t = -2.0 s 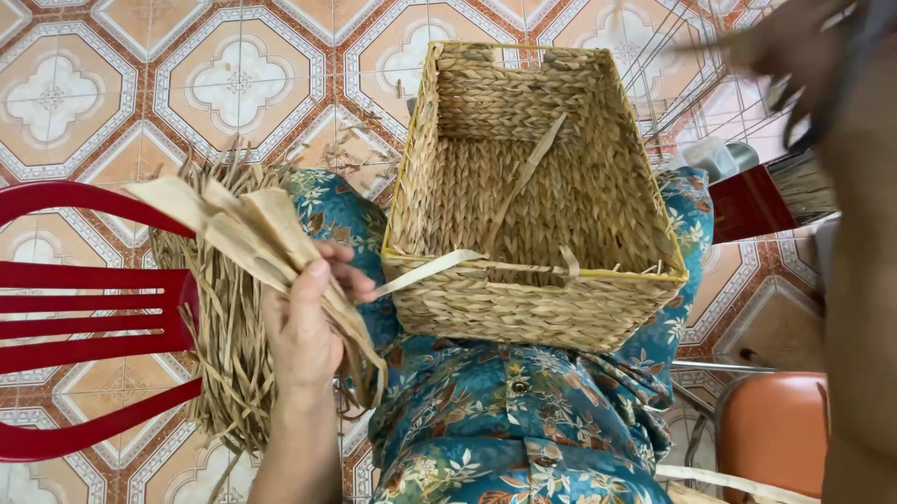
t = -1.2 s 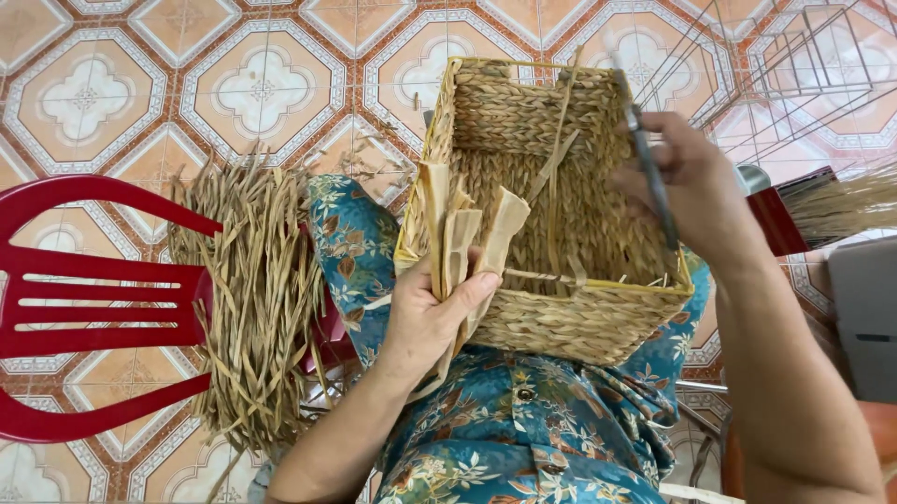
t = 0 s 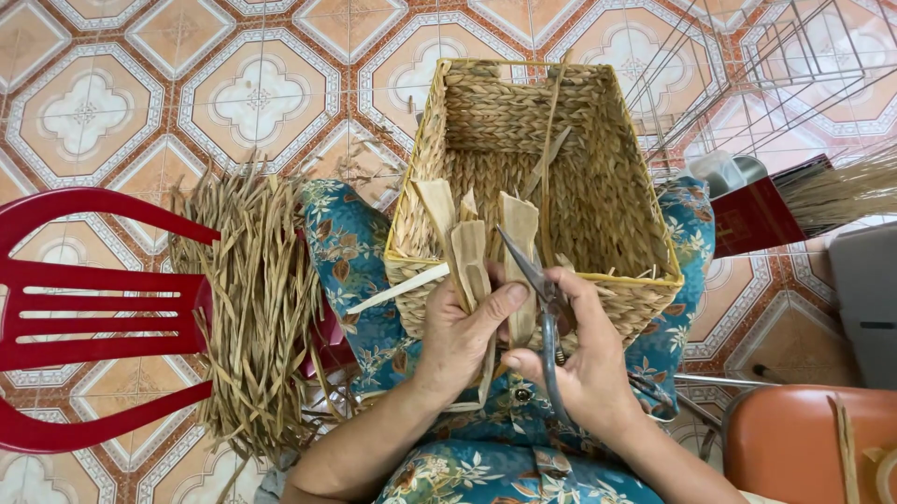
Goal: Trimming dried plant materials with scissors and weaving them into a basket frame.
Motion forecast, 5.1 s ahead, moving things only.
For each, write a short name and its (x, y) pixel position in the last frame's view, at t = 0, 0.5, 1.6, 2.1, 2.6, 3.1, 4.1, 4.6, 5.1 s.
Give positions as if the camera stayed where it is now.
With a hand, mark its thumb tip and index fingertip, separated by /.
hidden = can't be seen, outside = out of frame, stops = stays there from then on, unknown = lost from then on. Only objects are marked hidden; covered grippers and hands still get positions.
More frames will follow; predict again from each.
large metal scissors: (544, 308) (545, 313) (682, 290) (678, 298) (674, 303) (705, 204) (617, 185) (683, 160) (627, 200)
bunch of dried plant strips: (479, 269) (483, 271) (449, 277) (477, 287) (481, 282) (487, 264) (489, 146) (467, 215) (487, 263)
left hand: (512, 291)/(511, 283) (519, 296)/(519, 291) (470, 293)/(473, 284) (488, 322)/(491, 306) (489, 319)/(497, 304) (511, 302)/(515, 291) (482, 168)/(461, 171) (490, 232)/(504, 241) (501, 277)/(523, 276)
right hand: (505, 361)/(552, 273) (514, 355)/(536, 278) (665, 359)/(661, 256) (711, 375)/(657, 273) (713, 374)/(661, 278) (664, 316)/(646, 230) (616, 192)/(617, 149) (618, 209)/(640, 144) (561, 253)/(592, 194)

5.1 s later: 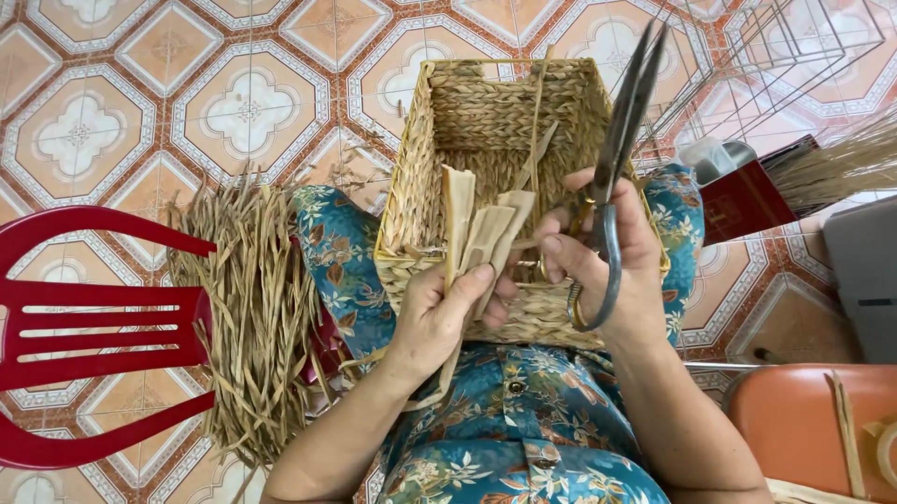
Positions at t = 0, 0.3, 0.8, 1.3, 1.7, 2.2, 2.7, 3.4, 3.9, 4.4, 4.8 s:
large metal scissors: (604, 189) (592, 197) (603, 187) (546, 287) (532, 293) (543, 291) (572, 274) (640, 199) (541, 306) (534, 307) (561, 287)
bunch of dried plant strips: (472, 259) (493, 267) (499, 279) (462, 260) (466, 267) (472, 270) (470, 279) (498, 280) (474, 268) (478, 268) (474, 276)
left hand: (486, 272)/(509, 270) (517, 292)/(512, 265) (520, 303)/(518, 278) (488, 267)/(486, 259) (492, 274)/(491, 269) (495, 283)/(497, 276) (499, 303)/(507, 285) (521, 308)/(520, 290) (497, 272)/(497, 259) (505, 274)/(503, 267) (498, 286)/(500, 277)
right hand: (542, 245)/(570, 185) (537, 249)/(564, 192) (550, 230)/(576, 177) (521, 334)/(545, 252) (501, 346)/(531, 263) (523, 334)/(537, 267) (535, 318)/(555, 254) (573, 241)/(611, 193) (517, 351)/(531, 273) (510, 351)/(516, 277) (528, 329)/(535, 273)

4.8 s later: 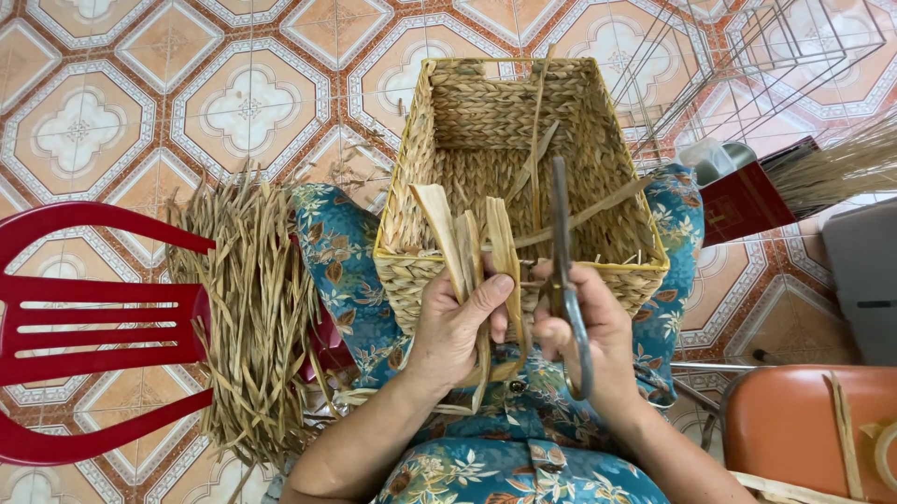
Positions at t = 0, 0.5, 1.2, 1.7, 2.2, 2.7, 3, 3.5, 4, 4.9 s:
large metal scissors: (563, 284) (558, 276) (541, 306) (547, 298) (791, 177) (605, 166) (549, 163) (576, 219) (674, 203) (533, 298)
bunch of dried plant strips: (476, 273) (480, 273) (482, 274) (483, 274) (424, 258) (390, 258) (418, 265) (508, 282) (487, 275) (488, 276)
left hand: (501, 283)/(503, 274) (514, 287)/(509, 269) (512, 285)/(507, 283) (514, 286)/(511, 284) (447, 262)/(466, 242) (401, 256)/(427, 238) (430, 263)/(447, 245) (532, 295)/(524, 277) (507, 283)/(501, 277) (504, 268)/(494, 263)
right hand: (530, 326)/(537, 270) (520, 318)/(538, 267) (516, 347)/(528, 280) (525, 337)/(533, 284) (645, 144)/(689, 93) (701, 1)/outside (561, 163)/(555, 149) (531, 277)/(555, 207) (614, 242)/(635, 195) (509, 346)/(523, 278)

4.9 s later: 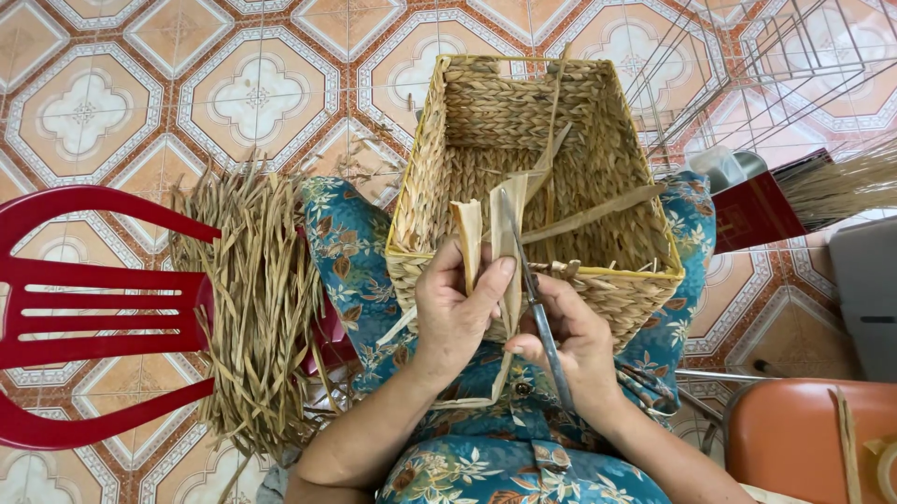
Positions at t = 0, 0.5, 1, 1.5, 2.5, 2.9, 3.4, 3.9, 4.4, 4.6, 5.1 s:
large metal scissors: (534, 297) (567, 283) (570, 274) (555, 298) (547, 296) (548, 296) (563, 269) (559, 242) (557, 222) (654, 124) (641, 204)
bunch of dried plant strips: (491, 273) (508, 280) (512, 287) (495, 278) (498, 278) (498, 281) (506, 283) (315, 272) (433, 258) (463, 277) (536, 301)
left hand: (507, 265)/(497, 261) (523, 282)/(521, 277) (524, 281)/(526, 258) (500, 269)/(508, 258) (505, 274)/(511, 266) (504, 276)/(510, 267) (507, 276)/(509, 257) (334, 267)/(361, 236) (447, 263)/(459, 243) (479, 268)/(472, 237) (547, 311)/(542, 297)
right hand: (509, 344)/(524, 276) (533, 321)/(542, 272) (522, 314)/(538, 262) (533, 338)/(535, 281) (524, 337)/(526, 286) (527, 333)/(527, 285) (530, 301)/(548, 257) (726, 87)/(760, 27) (552, 231)/(532, 209) (600, 184)/(611, 136) (583, 245)/(617, 194)

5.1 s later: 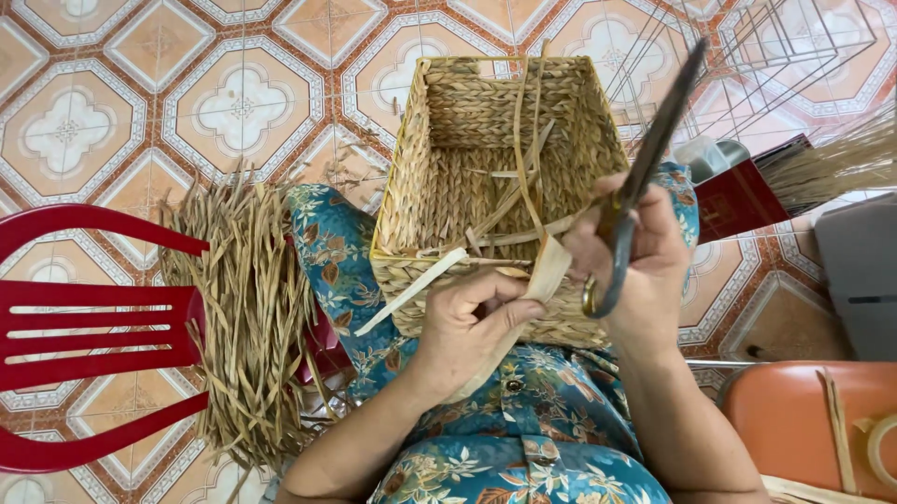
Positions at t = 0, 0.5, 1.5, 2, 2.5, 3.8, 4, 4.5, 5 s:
large metal scissors: (625, 203) (533, 299) (562, 290) (544, 294) (610, 259) (535, 312) (534, 310) (562, 296) (567, 293)
bunch of dried plant strips: (526, 301) (512, 286) (518, 288) (517, 285) (528, 318) (511, 288) stops
left hand: (537, 310)/(532, 297) (505, 272)/(504, 269) (510, 277)/(518, 269) (544, 300)/(502, 253) (522, 301)/(524, 284) (509, 279)/(502, 273) (510, 279)/(503, 276) (514, 286)/(505, 277) (498, 276)/(505, 248)
right hand: (570, 244)/(602, 193) (519, 354)/(547, 272) (529, 330)/(541, 277) (518, 325)/(529, 284) (552, 303)/(577, 251) (510, 349)/(522, 289) (511, 348)/(520, 296) (519, 331)/(533, 285) (534, 327)/(539, 280)

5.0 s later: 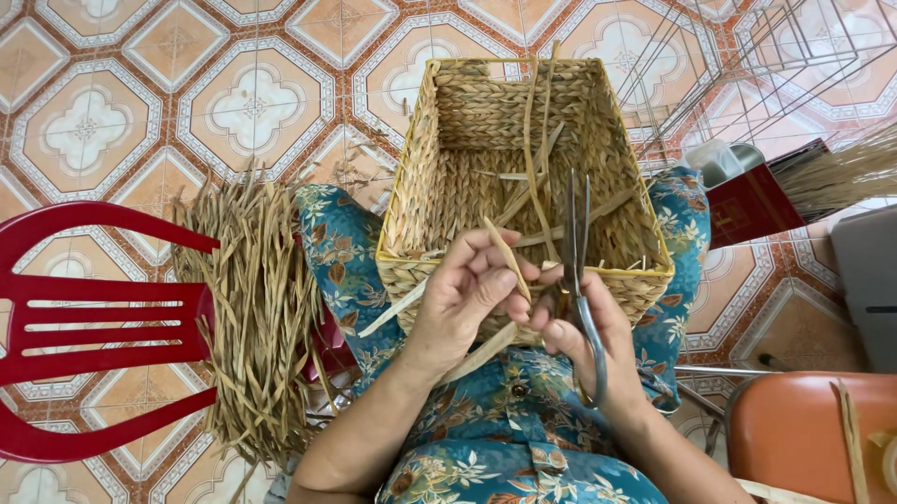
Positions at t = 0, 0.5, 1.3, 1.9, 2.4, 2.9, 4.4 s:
large metal scissors: (577, 291) (541, 309) outside (837, 487) stops
bunch of dried plant strips: (521, 291) (506, 292) (507, 285) (656, 371) (627, 344) (593, 355) (613, 298)
left hand: (506, 274)/(513, 246) (512, 273)/(506, 262) (519, 283)/(517, 278) (639, 384)/(633, 370) (481, 339)/(486, 331) (468, 337)/(458, 330) (609, 338)/(601, 316)
right hand: (541, 326)/(546, 279) (513, 347)/(549, 280) (864, 448)/(888, 465) (687, 387)/(687, 362) unknown

